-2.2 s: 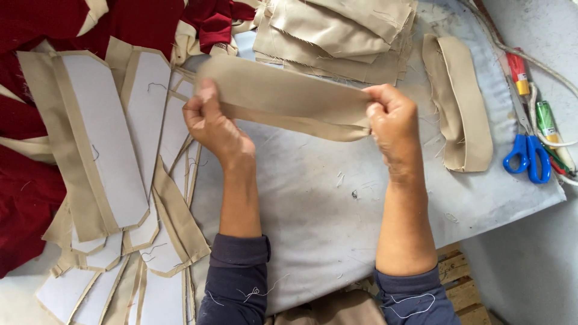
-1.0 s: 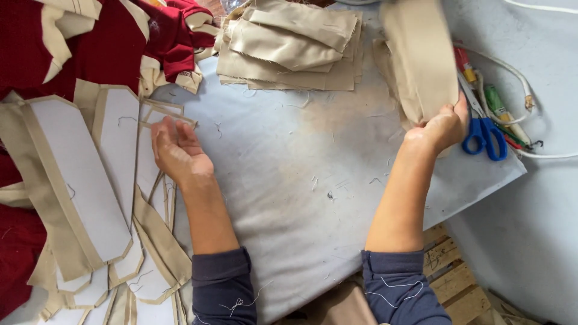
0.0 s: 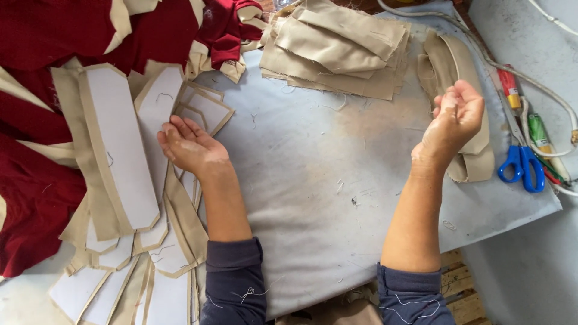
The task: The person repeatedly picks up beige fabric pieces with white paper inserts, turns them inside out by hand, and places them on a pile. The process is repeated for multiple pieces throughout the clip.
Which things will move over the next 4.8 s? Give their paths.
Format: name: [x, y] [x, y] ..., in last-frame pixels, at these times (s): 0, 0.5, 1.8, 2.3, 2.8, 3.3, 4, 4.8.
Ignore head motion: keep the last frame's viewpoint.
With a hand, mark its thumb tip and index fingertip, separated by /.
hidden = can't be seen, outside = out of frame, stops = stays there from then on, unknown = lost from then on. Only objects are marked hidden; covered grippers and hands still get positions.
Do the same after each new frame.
beige fabric cuff piece with white insert: [110, 152] [105, 38] [297, 61] [289, 112] [309, 176] [337, 106] [326, 157] [329, 161]
beige fabric cuff piece with white insert: [156, 122] [222, 76] [126, 118] [136, 120] stops
left hand: [167, 128]/[159, 134] [219, 103]/[209, 81] [189, 109]/[168, 114] [253, 96]/[249, 95] [319, 144]/[331, 135] [275, 97]/[278, 88] [313, 119]/[309, 112] [311, 110]/[321, 124]
right hand: [452, 98]/[456, 84] [399, 85]/[389, 84] [367, 87]/[381, 84] [314, 148]/[315, 144] [377, 97]/[362, 68] [369, 92]/[372, 97] [331, 124]/[333, 133] [340, 106]/[342, 111]

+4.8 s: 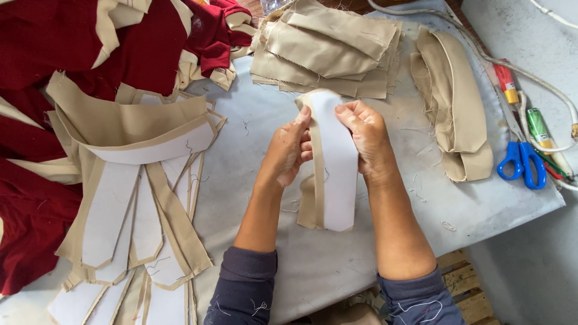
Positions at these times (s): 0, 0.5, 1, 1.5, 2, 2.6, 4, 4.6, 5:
beige fabric cuff piece with white insert: [329, 162] [324, 163] [313, 172] [323, 183] [324, 185] [322, 182] [332, 183] [333, 180] [333, 186]
left hand: [309, 113]/[319, 126] [310, 112]/[302, 109] [295, 108]/[294, 108] [322, 116]/[324, 115] [324, 122]/[323, 125] [313, 122]/[316, 120] [308, 124]/[305, 111] [308, 127]/[313, 131] [324, 124]/[323, 123]
right hand: [337, 108]/[339, 113] [323, 120]/[331, 103] [321, 125]/[319, 118] [336, 111]/[337, 111] [327, 124]/[312, 121] [330, 119]/[321, 120] [311, 154]/[315, 157] [322, 128]/[325, 133] [321, 131]/[327, 134]

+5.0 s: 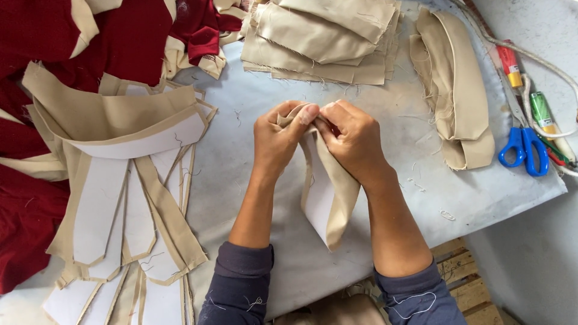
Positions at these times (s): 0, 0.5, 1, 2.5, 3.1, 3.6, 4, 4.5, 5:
beige fabric cuff piece with white insert: [329, 176] [331, 171] [300, 140] [337, 169] [333, 168] [336, 168] [331, 167] [336, 167] [329, 158]
left hand: [317, 112]/[317, 110] [308, 107]/[311, 104] [241, 90]/[304, 83] [326, 127]/[330, 122] [325, 114]/[333, 114] [328, 123]/[332, 118] [326, 124]/[325, 124] [341, 148]/[341, 138] [326, 121]/[328, 107]
right hand: [314, 120]/[321, 122] [321, 117]/[321, 119] [328, 122]/[305, 124] [366, 88]/[354, 102] [354, 90]/[348, 110] [353, 88]/[349, 107] [349, 88]/[347, 110] [351, 85]/[345, 108] [354, 86]/[349, 92]

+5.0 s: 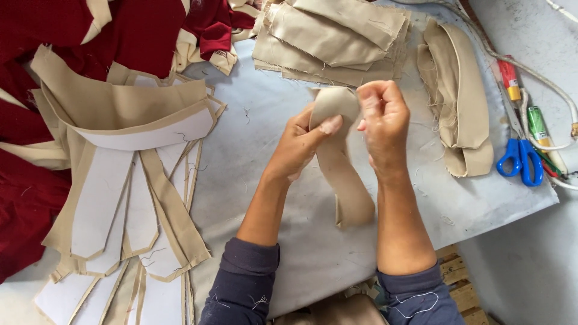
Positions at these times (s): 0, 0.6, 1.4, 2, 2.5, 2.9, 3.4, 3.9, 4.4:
beige fabric cuff piece with white insert: [340, 158] [348, 172] [347, 176] [356, 167] [339, 174] [323, 174] [327, 179] [335, 159] [283, 112]
left hand: [339, 122]/[341, 108] [344, 121]/[343, 101] [323, 110]/[307, 145] [331, 134]/[348, 98] [330, 116]/[332, 96] [322, 115]/[323, 108] [336, 123]/[335, 93] [304, 97]/[303, 94] [195, 87]/[199, 90]
right hand: [369, 89]/[362, 95] [343, 116]/[341, 129] [338, 110]/[334, 120] [370, 93]/[364, 101] [344, 106]/[344, 104] [342, 106]/[339, 109] [345, 118]/[343, 121] [327, 123]/[326, 125] [351, 113]/[351, 115]

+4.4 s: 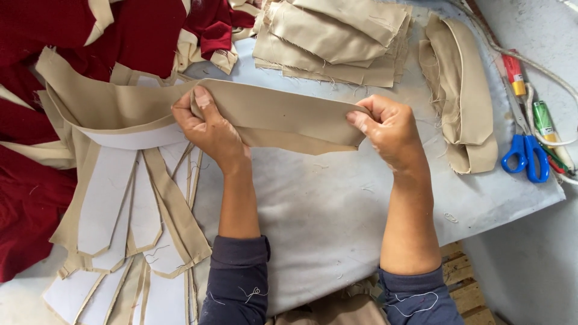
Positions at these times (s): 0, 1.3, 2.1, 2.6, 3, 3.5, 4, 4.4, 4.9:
beige fabric cuff piece with white insert: [282, 116] [423, 14] [462, 74] stops
beige fabric cuff piece with white insert: [126, 115] [126, 115] [107, 102] [102, 120] [323, 130] [338, 151] [328, 168] [330, 177] [330, 178]
left hand: [195, 92]/[199, 95] [212, 85]/[207, 78] [191, 104]/[177, 107] [157, 122]/[159, 128] [312, 125]/[321, 117] [297, 104]/[297, 93] [310, 100]/[318, 103] [355, 118]/[350, 116] [342, 117]/[344, 118]
right hand: [351, 115]/[351, 117] [470, 92]/[482, 79] unknown

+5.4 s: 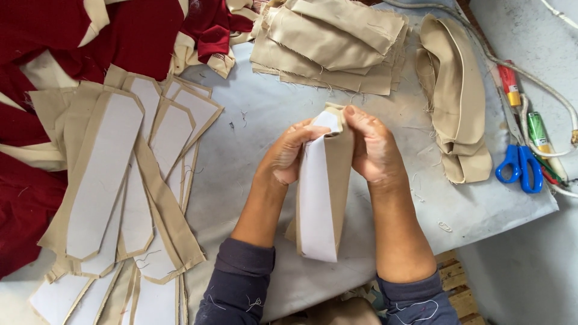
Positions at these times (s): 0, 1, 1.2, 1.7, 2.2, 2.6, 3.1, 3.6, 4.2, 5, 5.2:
beige fabric cuff piece with white insert: [322, 185] [344, 185] [342, 183] [344, 185] [341, 183] [344, 176] [345, 170] [329, 135] [335, 143] [330, 154] [329, 167]
left hand: [328, 130]/[331, 125] [330, 139]/[321, 134] [324, 131]/[316, 131] [321, 126]/[315, 123] [324, 124]/[319, 112] [316, 122]/[315, 107] [298, 113]/[323, 105] [272, 106]/[322, 112] [328, 132]/[311, 73] [324, 118]/[314, 79] [323, 124]/[333, 103]
right hand: [342, 106]/[336, 115] [339, 118]/[345, 137] [332, 122]/[338, 138] [339, 119]/[343, 134] [322, 139]/[326, 149] [332, 116]/[328, 117] [338, 130]/[340, 139] [363, 116]/[348, 105] [349, 113]/[359, 90] [340, 122]/[340, 115] [350, 126]/[342, 121]

